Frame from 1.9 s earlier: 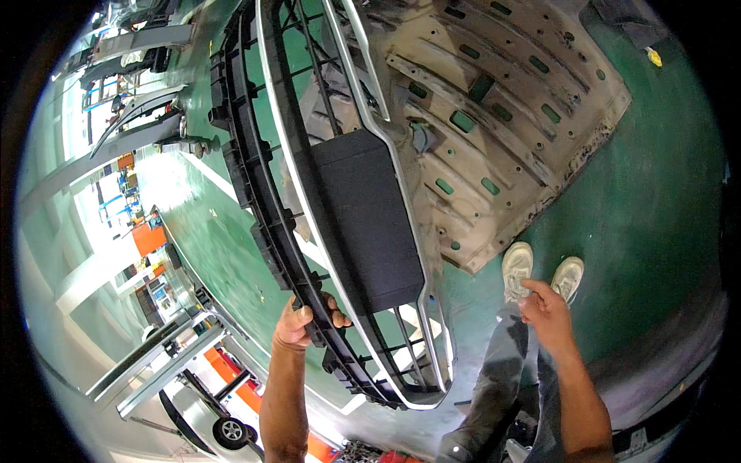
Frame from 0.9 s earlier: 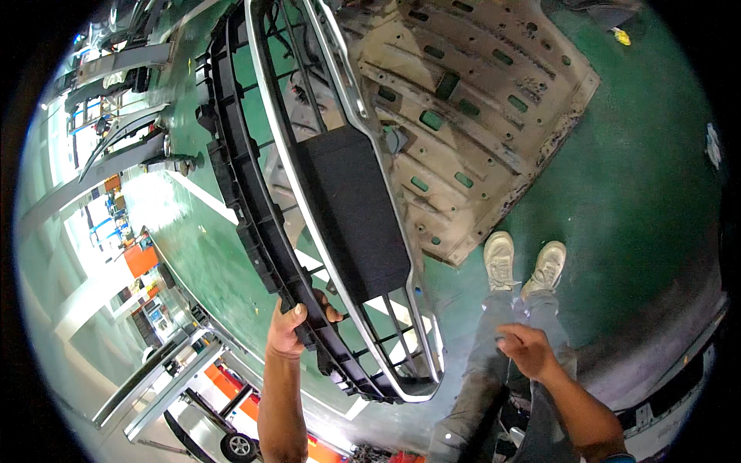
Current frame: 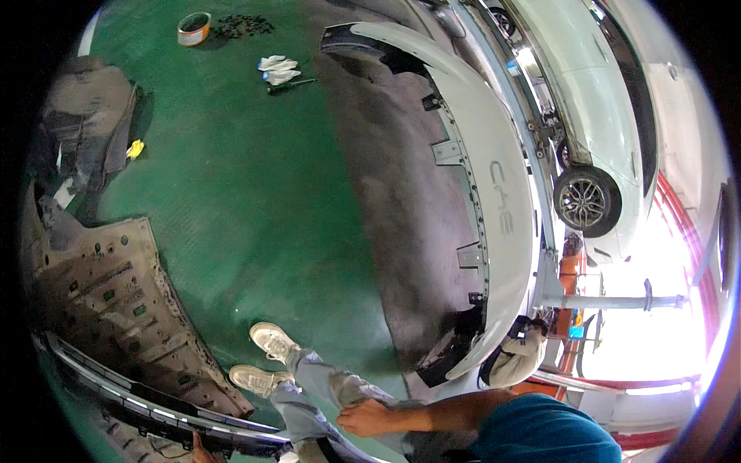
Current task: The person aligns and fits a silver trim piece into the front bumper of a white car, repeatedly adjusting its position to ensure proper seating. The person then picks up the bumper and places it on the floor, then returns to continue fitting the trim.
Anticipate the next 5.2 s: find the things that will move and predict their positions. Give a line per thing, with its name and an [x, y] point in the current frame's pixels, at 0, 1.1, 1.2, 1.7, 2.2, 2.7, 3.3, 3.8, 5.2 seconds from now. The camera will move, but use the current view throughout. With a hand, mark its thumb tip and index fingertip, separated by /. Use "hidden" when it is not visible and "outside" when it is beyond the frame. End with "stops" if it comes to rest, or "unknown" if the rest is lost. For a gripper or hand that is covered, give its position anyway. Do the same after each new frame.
black grille with silver trim: [156, 413] hidden hidden [214, 383] [158, 384] stops
left hand: [191, 428]/[198, 427] [242, 426]/[235, 417] [256, 429]/[248, 421] [379, 459]/[373, 457] [453, 377]/[445, 377] [460, 428]/[452, 431] [493, 378]/[487, 381] [504, 363]/[499, 364] [523, 277]/[520, 277]
right hand: [345, 428]/[347, 423] [391, 450]/[388, 448] [392, 450]/[388, 447] [442, 450]/[436, 449] [443, 460]/[439, 462] [469, 441]/[465, 441] [514, 391]/[512, 391] [505, 360]/[503, 361] [542, 224]/[543, 225]

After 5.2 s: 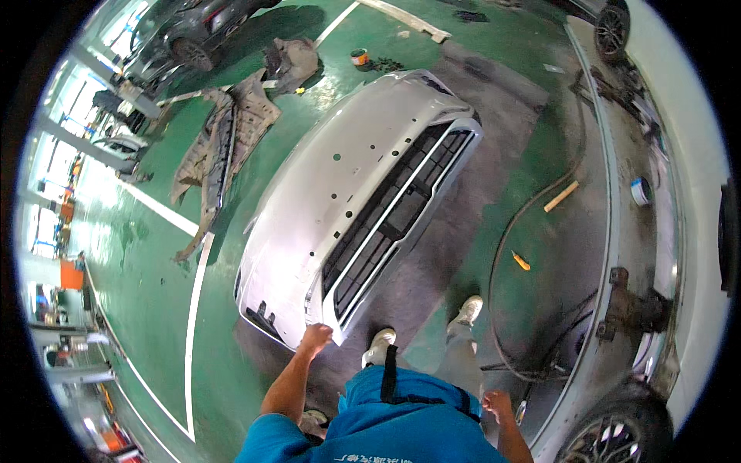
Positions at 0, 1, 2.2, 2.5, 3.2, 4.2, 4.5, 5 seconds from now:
white front bumper with silver-trimmed grille: [347, 191] [347, 191] [369, 208] [370, 208] [371, 206] [367, 214] [373, 205] [378, 200]
left hand: [328, 335]/[330, 335] [402, 326]/[404, 328] [413, 197]/[392, 209] [415, 191]/[393, 212] [414, 194]/[395, 215] [367, 250]/[355, 256] [375, 243]/[358, 254] [381, 245]/[363, 262]
right hand: [483, 396]/[483, 400] [527, 246]/[527, 248] [416, 182]/[418, 172] [417, 185]/[419, 173] [415, 187]/[419, 175] [388, 221]/[387, 210] [383, 228]/[395, 211] [385, 229]/[396, 208]

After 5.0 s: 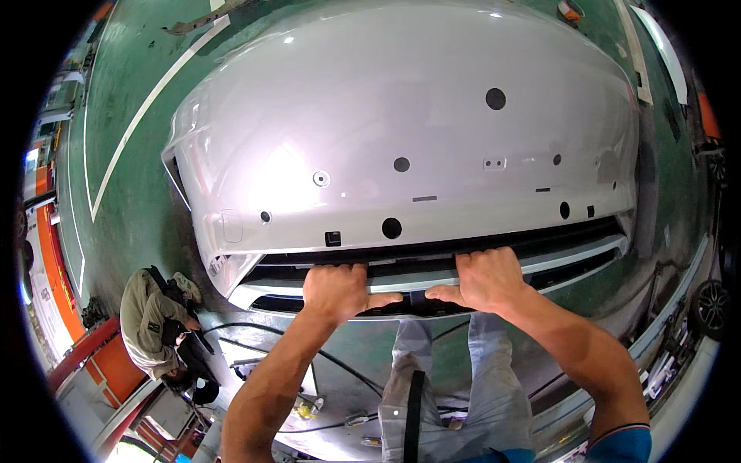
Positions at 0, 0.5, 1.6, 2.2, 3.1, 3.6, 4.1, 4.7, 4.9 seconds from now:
white front bumper with silver-trimmed grille: [457, 183] [454, 180] [453, 175] [453, 178] [458, 179] [457, 181] [443, 168] [431, 152] [443, 138]
left hand: [400, 300]/[355, 274] [390, 296]/[358, 268] [401, 291]/[384, 278] [396, 299]/[380, 273] [292, 293]/[283, 275] [393, 296]/[377, 266] [389, 266]/[362, 271] [405, 269]/[367, 271] [409, 267]/[369, 269]
right hand: [430, 295]/[473, 271] [444, 299]/[463, 266] [415, 282]/[423, 274] [410, 288]/[417, 267] [535, 255]/[538, 242] [554, 247]/[555, 245] [553, 240]/[555, 243] [566, 230]/[562, 234] [570, 232]/[568, 217]

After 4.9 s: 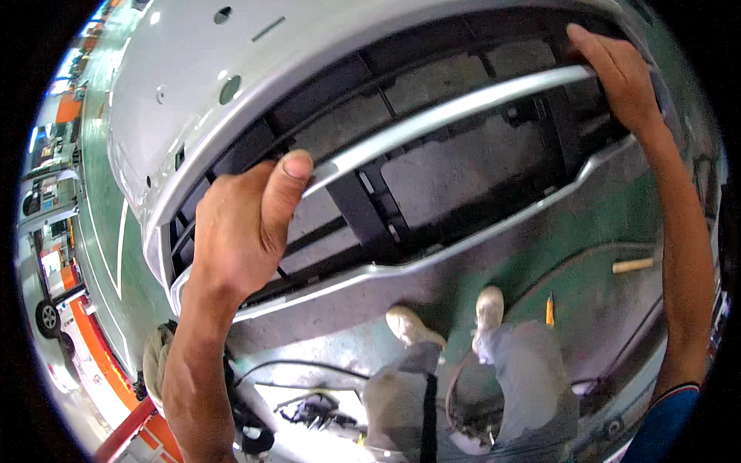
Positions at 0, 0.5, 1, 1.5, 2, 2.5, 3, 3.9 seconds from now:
white front bumper with silver-trimmed grille: [353, 35] [344, 28] [341, 28] [348, 21] [385, 14] [365, 8] [400, 6] [307, 46]
left hand: [293, 156]/[278, 212] [183, 262]/[208, 221] [215, 261]/[195, 243] [314, 171]/[279, 169] [218, 247]/[207, 230] [295, 216]/[265, 181] [383, 124]/[408, 80] [172, 274]/[175, 263]
right hand: [579, 45]/[565, 36] [580, 29]/[581, 31] [567, 19]/[572, 42] [568, 17]/[571, 45] [555, 15]/[562, 40] [556, 19]/[564, 46] [553, 17]/[561, 46] [567, 20]/[564, 36]

